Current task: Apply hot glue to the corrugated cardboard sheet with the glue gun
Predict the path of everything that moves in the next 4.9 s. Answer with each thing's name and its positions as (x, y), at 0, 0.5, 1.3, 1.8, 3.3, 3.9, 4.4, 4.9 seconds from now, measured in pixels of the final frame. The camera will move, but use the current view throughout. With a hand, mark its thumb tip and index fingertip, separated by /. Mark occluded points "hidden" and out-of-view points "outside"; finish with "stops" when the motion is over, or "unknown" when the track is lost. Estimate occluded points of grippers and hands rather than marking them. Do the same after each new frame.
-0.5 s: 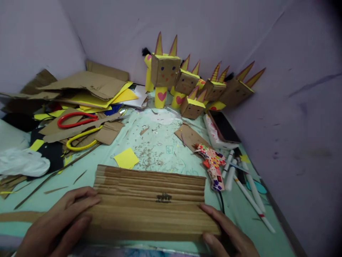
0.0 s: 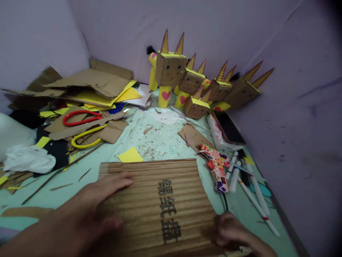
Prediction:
corrugated cardboard sheet with printed characters: (155, 211) (154, 210) (152, 189) stops
floral patterned hot glue gun: (216, 163) (216, 163) (214, 160) (242, 152) hidden (119, 169) (125, 168) (131, 169)
left hand: (112, 214)/(124, 180) (121, 248)/(141, 184) (134, 211)/(145, 173) (141, 218)/(147, 172) (120, 215)/(124, 191) (118, 209)/(121, 194) (122, 207)/(124, 195) (125, 207)/(122, 194)

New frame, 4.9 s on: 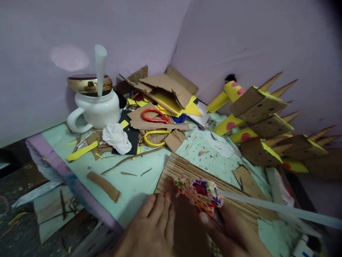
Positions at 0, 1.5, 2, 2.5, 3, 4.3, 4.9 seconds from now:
floral patterned hot glue gun: (200, 193) (230, 215) (243, 223) (255, 232) (268, 241) (259, 234) (278, 247)
left hand: (172, 225)/(172, 208) (173, 234)/(173, 212) (174, 233)/(173, 208) (179, 231)/(175, 207) (173, 234)/(174, 211) (173, 234)/(176, 212) (174, 231)/(175, 212)
right hand: (198, 213)/(192, 195) (230, 237)/(229, 238) (242, 243)/outside (253, 251)/outside outside/(256, 254) (257, 253)/(246, 247) outside/(259, 246)

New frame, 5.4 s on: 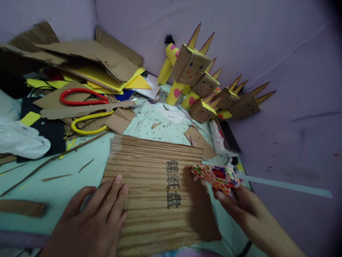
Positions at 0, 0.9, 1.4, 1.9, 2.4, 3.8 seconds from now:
floral patterned hot glue gun: (217, 177) (226, 178) (229, 179) (230, 179) (230, 179) (234, 179)
left hand: (121, 211)/(130, 193) (122, 213)/(130, 200) (122, 213)/(131, 202) (122, 215)/(131, 198) stops
right hand: (215, 187)/(208, 180) (223, 187)/(217, 182) (225, 188)/(220, 182) (227, 190)/(223, 187) (226, 189)/(220, 182) (228, 189)/(223, 184)

